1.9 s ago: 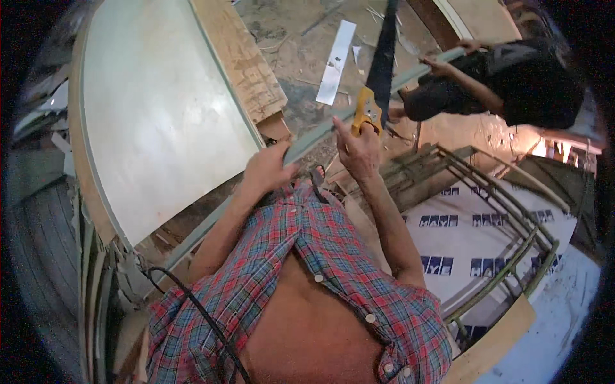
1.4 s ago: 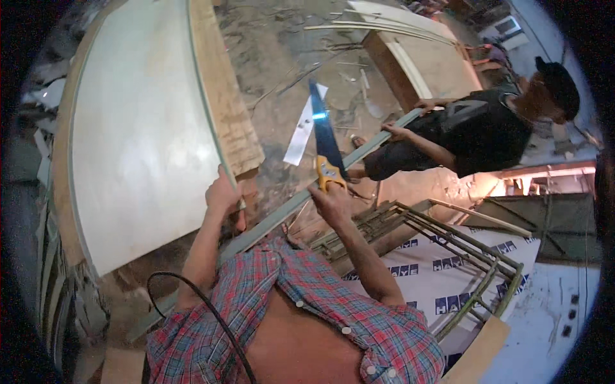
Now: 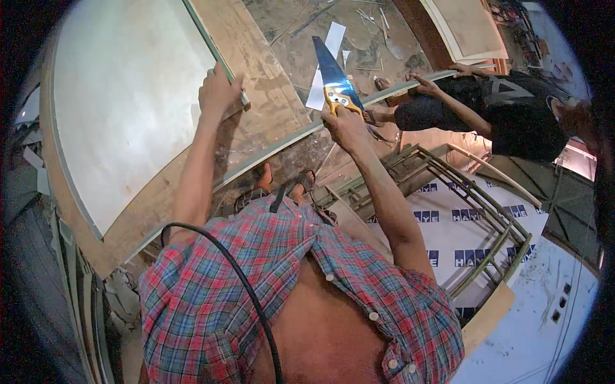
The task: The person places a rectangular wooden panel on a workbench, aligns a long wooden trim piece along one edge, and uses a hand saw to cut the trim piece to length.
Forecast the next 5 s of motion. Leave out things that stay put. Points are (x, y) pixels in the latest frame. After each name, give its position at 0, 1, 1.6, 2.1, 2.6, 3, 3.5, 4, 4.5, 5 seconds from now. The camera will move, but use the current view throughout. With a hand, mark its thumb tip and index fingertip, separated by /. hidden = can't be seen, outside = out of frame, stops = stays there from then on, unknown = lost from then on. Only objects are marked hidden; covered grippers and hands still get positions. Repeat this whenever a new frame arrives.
hand saw with yellow handle: (335, 84) (333, 129) (331, 137) (337, 140) (333, 149) (335, 144) (334, 132) (332, 133) (330, 125) (337, 123)
long grey-green wooden trim strip: (312, 128) (319, 114) (320, 112) (319, 112) (312, 112) (312, 113) (313, 112) (312, 114) (312, 115) (307, 115)
large pale rectangular wooden panel: (125, 96) (144, 90) stops
left hand: (242, 79)/(222, 73) (302, 124)/(293, 118) (308, 114)/(302, 113) (304, 112)/(298, 113) (301, 112)/(295, 114) (301, 112)/(293, 113) (301, 111)/(293, 113) (299, 111)/(292, 113) (285, 101)/(287, 106) (299, 125)/(294, 116)
right hand: (332, 121)/(327, 116) (354, 169)/(361, 155) (343, 174)/(349, 160) (351, 178)/(357, 166) (347, 199)/(354, 185) (350, 195)/(355, 180) (346, 178)/(350, 166) (342, 180)/(344, 166) (342, 164)/(346, 150) (353, 154)/(356, 140)

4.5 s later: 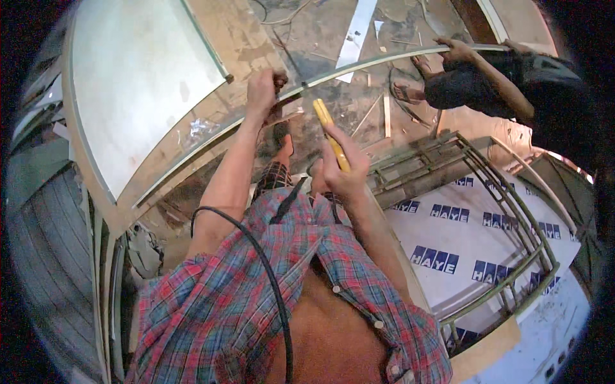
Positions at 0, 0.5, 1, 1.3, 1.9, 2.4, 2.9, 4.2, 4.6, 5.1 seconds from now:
hand saw with yellow handle: (310, 94) (316, 91) (313, 104) (319, 111) (305, 87) (312, 116) (325, 133) (326, 136) (311, 108) (325, 129)
left hand: (275, 70)/(281, 74) (293, 95)/(288, 85) (298, 89)/(284, 82) (301, 90)/(289, 82) (300, 95)/(289, 83) (297, 94)/(287, 81) (299, 97)/(289, 84) (295, 92)/(284, 79) stops
right hand: (325, 141)/(329, 124) (338, 129)/(342, 112) (330, 153)/(333, 137) (338, 170)/(342, 152) (324, 143)/(327, 125) (333, 158)/(335, 140) (343, 180)/(347, 160) (344, 184)/(351, 163) (330, 161)/(335, 142) (340, 175)/(345, 157)

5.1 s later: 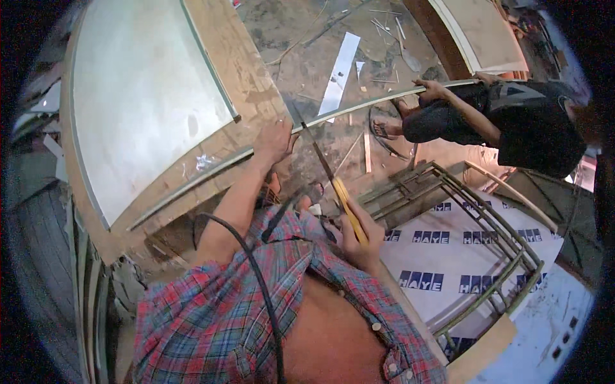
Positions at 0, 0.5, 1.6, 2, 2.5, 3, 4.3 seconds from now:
hand saw with yellow handle: (328, 169) (330, 177) (322, 138) (318, 130) (312, 125) (313, 136) (317, 145)
long grey-green wooden trim strip: (312, 123) (310, 122) (317, 115) (315, 115) (320, 116) (314, 115) (310, 109)
left hand: (297, 134)/(287, 123) (294, 132)/(285, 124) (289, 129)/(281, 120) (294, 122)/(285, 115) (297, 122)/(290, 114) (296, 124)/(288, 115) (291, 118)/(283, 109)
right hand: (341, 208)/(345, 192) (342, 221)/(348, 203) (326, 179)/(329, 165) (329, 178)/(332, 163) (330, 167)/(333, 152) (332, 175)/(335, 158) (330, 185)/(333, 172)

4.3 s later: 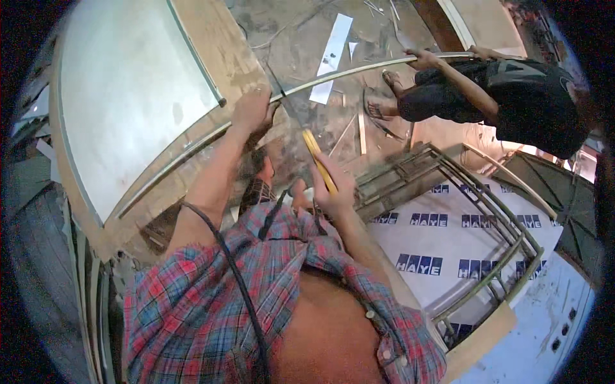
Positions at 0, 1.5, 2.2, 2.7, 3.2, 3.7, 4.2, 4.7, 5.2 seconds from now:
hand saw with yellow handle: (300, 125) (291, 123) (367, 198) (344, 171) (298, 128) (274, 100) (271, 91) (263, 86) (267, 92)
long grey-green wooden trim strip: (293, 90) (292, 93) (216, 99) stops
shorter grey-green wooden trim piece: hidden hidden (192, 149) (178, 160) (155, 172) (152, 153) (147, 169) (154, 167) (156, 160)
left hand: (275, 101)/(265, 93) (269, 104)/(259, 97) (270, 103)/(262, 93) (184, 160)/(175, 148) (149, 187)/(144, 180) (136, 180)/(131, 165) (140, 174)/(138, 167) (137, 184)/(135, 176) (139, 181)/(136, 172)
right hand: (316, 166)/(318, 152) (308, 172)/(311, 157) (369, 217)/(370, 206) (348, 194)/(350, 184) (300, 166)/(307, 156) (278, 147)/(280, 134) (281, 134)/(284, 120) (271, 135)/(267, 122) (264, 142)/(258, 128)

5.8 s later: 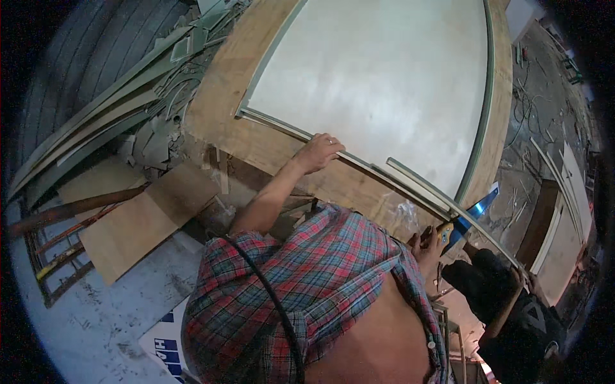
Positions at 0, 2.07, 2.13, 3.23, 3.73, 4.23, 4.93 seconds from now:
long grey-green wooden trim strip: (463, 213) (463, 213) (463, 213) (463, 213) (431, 216) (420, 204) (406, 197)
shorter grey-green wooden trim piece: (346, 156) (347, 152) (344, 153) (359, 159) (355, 158) (355, 158) (349, 156)
left hand: (336, 155)/(342, 148) (250, 116)/(251, 106) (249, 114)/(250, 105) (245, 110)/(245, 99) (245, 118)/(243, 106) (253, 119)/(249, 113) (250, 117)/(241, 111)
right hand: (420, 234)/(434, 226) (453, 215)/(456, 206) (453, 212)/(456, 204) (448, 225)/(457, 213) (446, 247)/(457, 247) (460, 237)/(464, 234) (419, 191)/(425, 174)

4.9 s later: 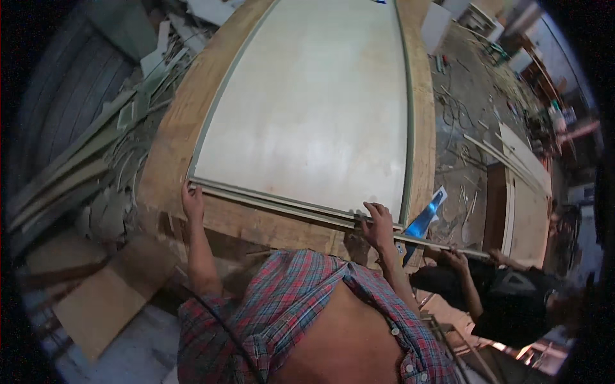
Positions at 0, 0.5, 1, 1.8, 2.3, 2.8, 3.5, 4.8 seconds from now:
long grey-green wooden trim strip: (356, 227) (349, 226) (345, 224) (390, 231) (353, 233) (393, 240) (401, 246) (383, 236)
shorter grey-green wooden trim piece: (293, 204) (288, 206) (283, 203) (307, 209) (292, 213) (292, 223) (282, 218) hidden
left hand: (197, 185)/(188, 179) (199, 184)/(188, 176) (193, 183)/(189, 175) (192, 176)/(187, 175) (186, 186)/(186, 186) (183, 193)/(181, 193) (192, 195)/(193, 193) (185, 187)/(179, 187)
right hand: (365, 217)/(366, 201) (355, 217)/(354, 207) (353, 215)/(353, 207) (352, 230)/(353, 212) (357, 239)/(357, 223) (356, 238)/(356, 227) (352, 242)/(356, 232) (376, 259)/(390, 247)

